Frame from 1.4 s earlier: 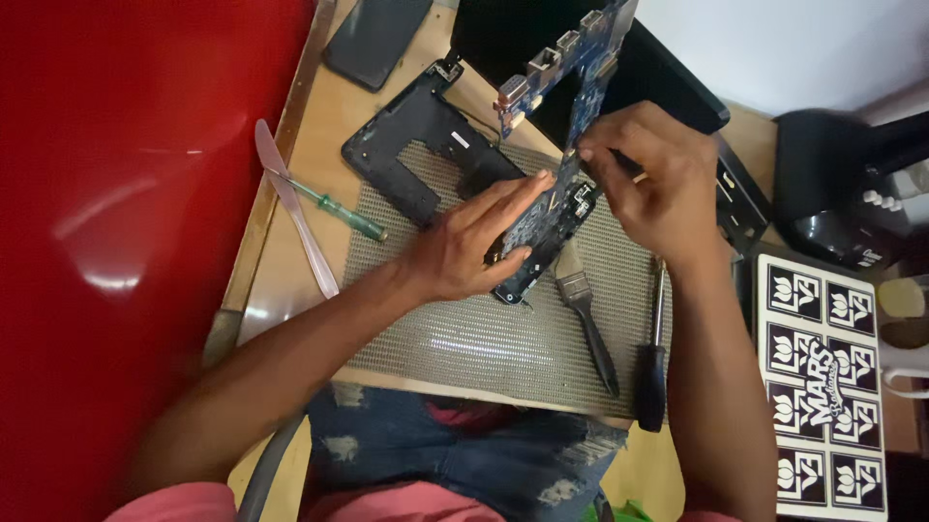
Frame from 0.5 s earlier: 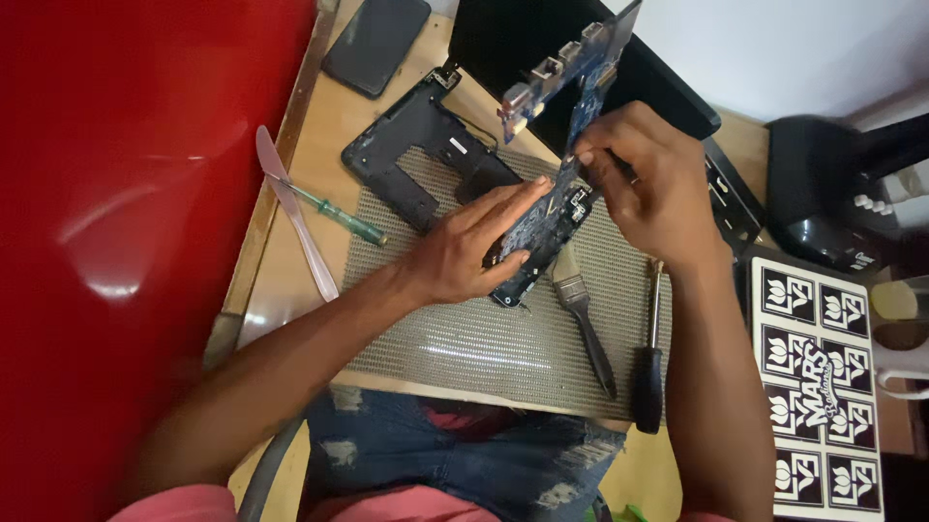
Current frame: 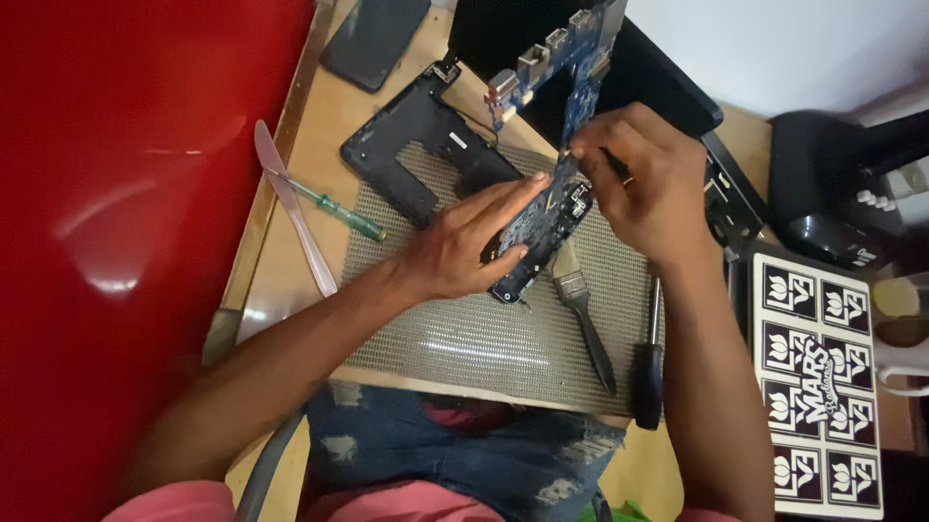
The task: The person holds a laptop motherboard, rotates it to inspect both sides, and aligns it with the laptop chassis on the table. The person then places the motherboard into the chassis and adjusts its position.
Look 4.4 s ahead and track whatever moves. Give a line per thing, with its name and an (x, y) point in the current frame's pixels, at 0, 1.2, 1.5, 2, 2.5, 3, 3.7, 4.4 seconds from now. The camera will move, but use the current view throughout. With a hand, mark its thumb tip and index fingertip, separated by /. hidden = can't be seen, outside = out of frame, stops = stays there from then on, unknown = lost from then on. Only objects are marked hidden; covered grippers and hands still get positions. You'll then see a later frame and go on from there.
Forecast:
blue laptop motherboard: (565, 152) (576, 151) (582, 153) (587, 155) (581, 154) (585, 154) (606, 158) (630, 190)
left hand: (527, 245)/(548, 182) (530, 242)/(554, 177) (531, 244)/(556, 183) (533, 249)/(559, 190) (532, 244)/(558, 185) (530, 243)/(557, 185) (532, 257)/(560, 193) (536, 273)/(569, 225)
right hand: (572, 143)/(571, 146) (584, 152)/(585, 150) (588, 156)/(589, 154) (594, 153)/(594, 152) (587, 156)/(585, 158) (602, 144)/(599, 150) (632, 167)/(631, 166) (645, 188)/(641, 194)

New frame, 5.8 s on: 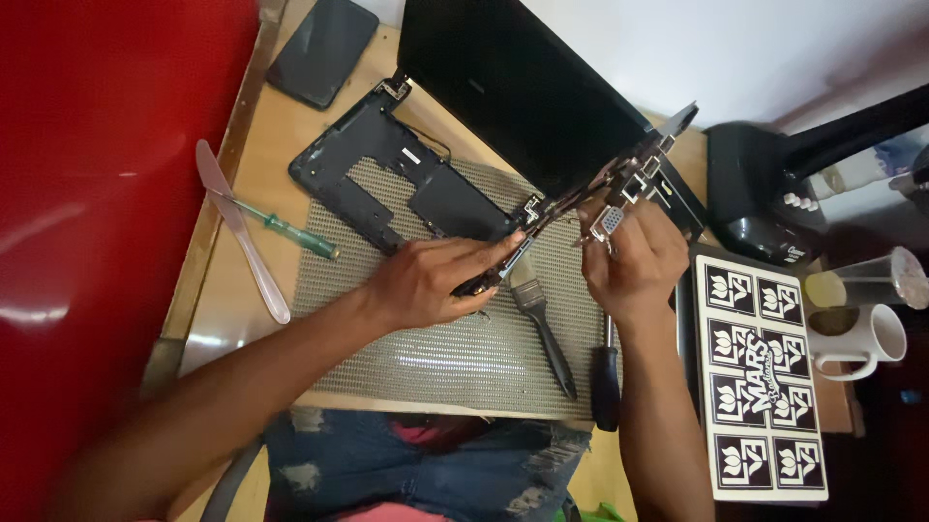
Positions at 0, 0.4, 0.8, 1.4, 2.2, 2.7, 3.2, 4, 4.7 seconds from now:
blue laptop motherboard: (578, 200) (575, 198) (573, 196) (564, 195) (557, 189) (556, 190) (555, 186) (548, 182) (548, 183)
left hand: (493, 285)/(521, 239) (491, 283)/(520, 237) (492, 283)/(520, 237) (488, 281)/(512, 235) (484, 274)/(510, 230) (484, 276)/(509, 229) (479, 270)/(506, 224) stops
right hand: (583, 219)/(586, 223) (594, 215)/(581, 207) (596, 212)/(593, 221) (576, 205)/(565, 203) (567, 193)/(563, 200) (563, 196)/(558, 198) (572, 194)/(563, 200) (569, 186)/(556, 195) (548, 191)/(555, 196)

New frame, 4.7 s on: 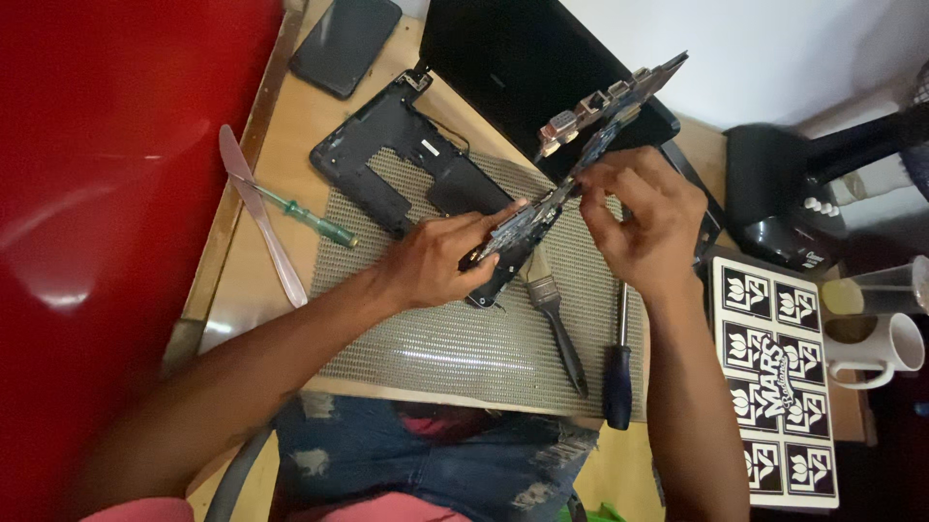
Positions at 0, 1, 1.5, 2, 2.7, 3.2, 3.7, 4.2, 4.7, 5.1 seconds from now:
blue laptop motherboard: (573, 174) (550, 186) (548, 185) (541, 182) (538, 180) stops
left hand: (496, 256)/(521, 211) (491, 248)/(510, 192) (486, 246)/(507, 194) (490, 242)/(499, 191) (487, 238)/(501, 186) (486, 240)/(497, 194) (486, 237)/(498, 187) (488, 240)/(501, 191) (489, 240)/(501, 187) (486, 237)/(485, 205)
right hand: (575, 181)/(581, 186) (578, 171)/(569, 161) (569, 172)/(564, 157) (570, 151)/(561, 150) (574, 143)/(560, 142) (556, 137)/(561, 138) (574, 137)/(565, 144) (565, 145)/(558, 148) (565, 142)/(559, 154) (571, 154)/(568, 152)

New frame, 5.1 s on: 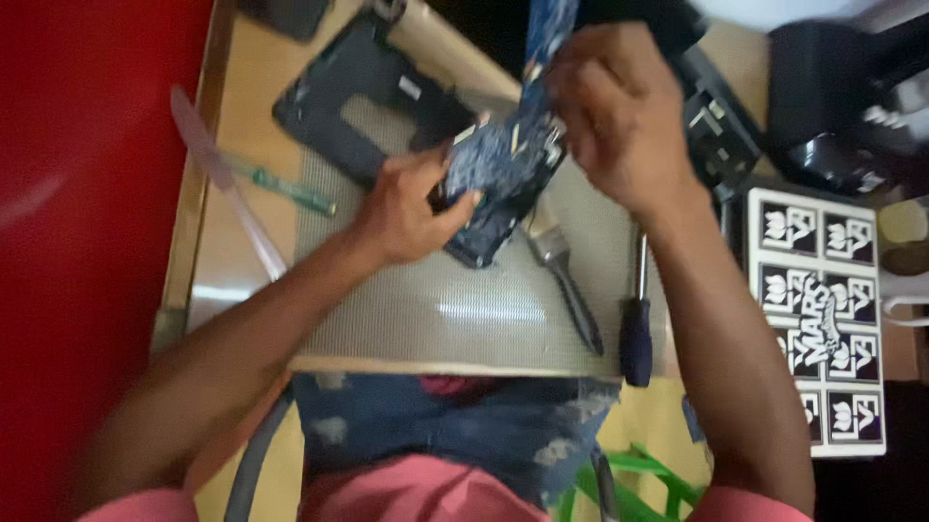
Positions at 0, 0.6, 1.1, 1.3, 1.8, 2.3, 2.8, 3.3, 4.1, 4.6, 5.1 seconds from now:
blue laptop motherboard: (528, 113) (528, 108) (562, 116) (579, 124) (595, 138) (596, 138) (596, 138) (596, 143) (592, 154) stops
left hand: (476, 194)/(473, 157) (469, 186)/(470, 127) (471, 182)/(485, 151) (465, 172)/(496, 144) (453, 175)/(501, 153) (449, 178)/(500, 161) (455, 181)/(497, 160) (458, 180)/(495, 162) (463, 179)/(488, 164) stops
right hand: (560, 82)/(557, 81) (592, 93)/(597, 87) (575, 119)/(584, 125) (577, 131)/(578, 148) (577, 149)/(587, 159) (586, 154)/(591, 156) (573, 169)/(586, 166) (561, 178)/(583, 169) (574, 171)/(585, 191) (583, 160)/(593, 188) (567, 178)/(574, 184)

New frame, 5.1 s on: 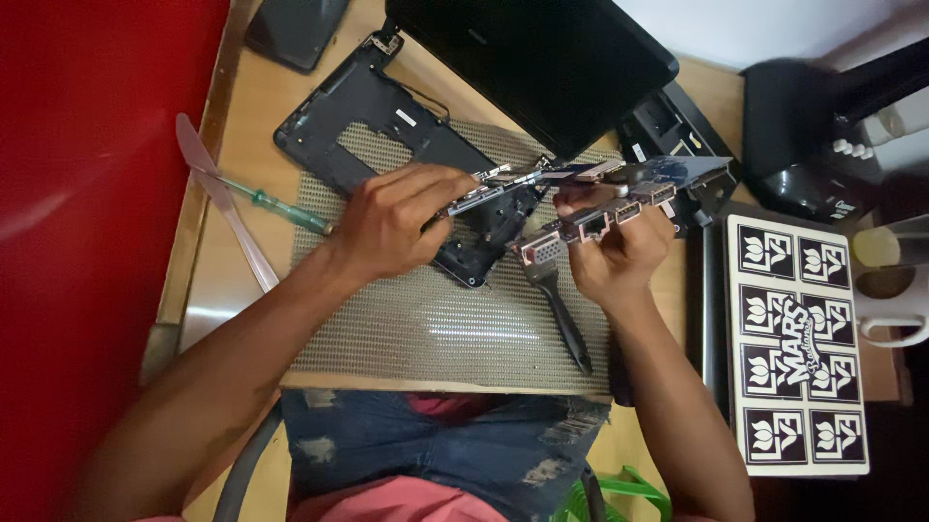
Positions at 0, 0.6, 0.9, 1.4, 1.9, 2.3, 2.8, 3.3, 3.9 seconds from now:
blue laptop motherboard: (578, 175) (580, 184) (578, 174) (576, 172) (574, 167) (567, 160) (572, 160) (585, 159) (598, 151)
right hand: (553, 202)/(560, 207) (569, 205)/(577, 219) (554, 201)/(568, 194) (570, 204)/(570, 192) (570, 195)/(586, 194) (580, 184)/(593, 183) (578, 172)/(589, 189) (582, 169)/(575, 187) (607, 159)/(602, 173)

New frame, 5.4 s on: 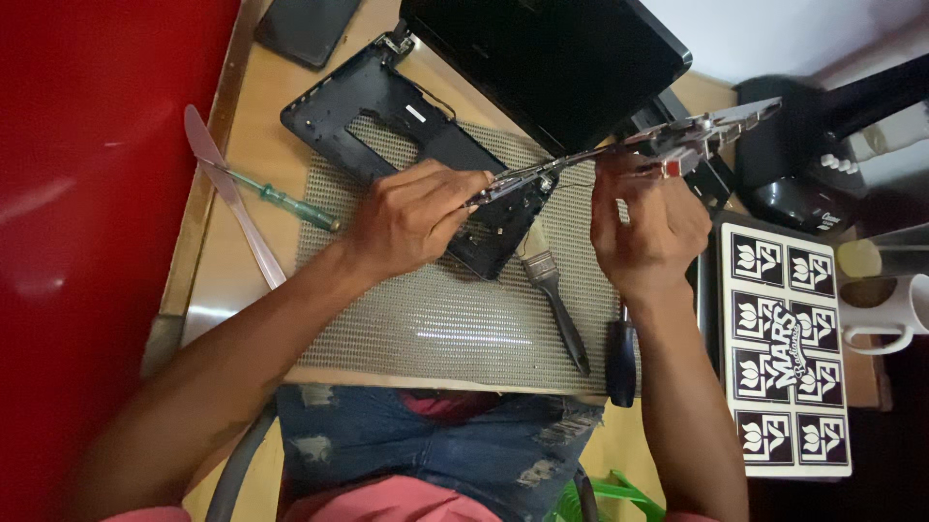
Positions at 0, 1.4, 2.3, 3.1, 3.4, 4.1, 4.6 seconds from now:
blue laptop motherboard: (607, 152) (599, 141) (597, 141) (595, 138) (592, 136) (583, 135) (575, 126)
left hand: (479, 201)/(498, 180) (477, 195)/(490, 173) (476, 196)/(490, 175) (478, 198)/(490, 175) (477, 197)/(488, 173) (477, 195)/(488, 171) (473, 192)/(485, 163)
right hand: (607, 162)/(608, 191) (604, 149)/(598, 151) (605, 143)/(598, 151) (609, 142)/(589, 146) (601, 142)/(583, 150) (592, 134)/(583, 143) (590, 131)/(580, 137)

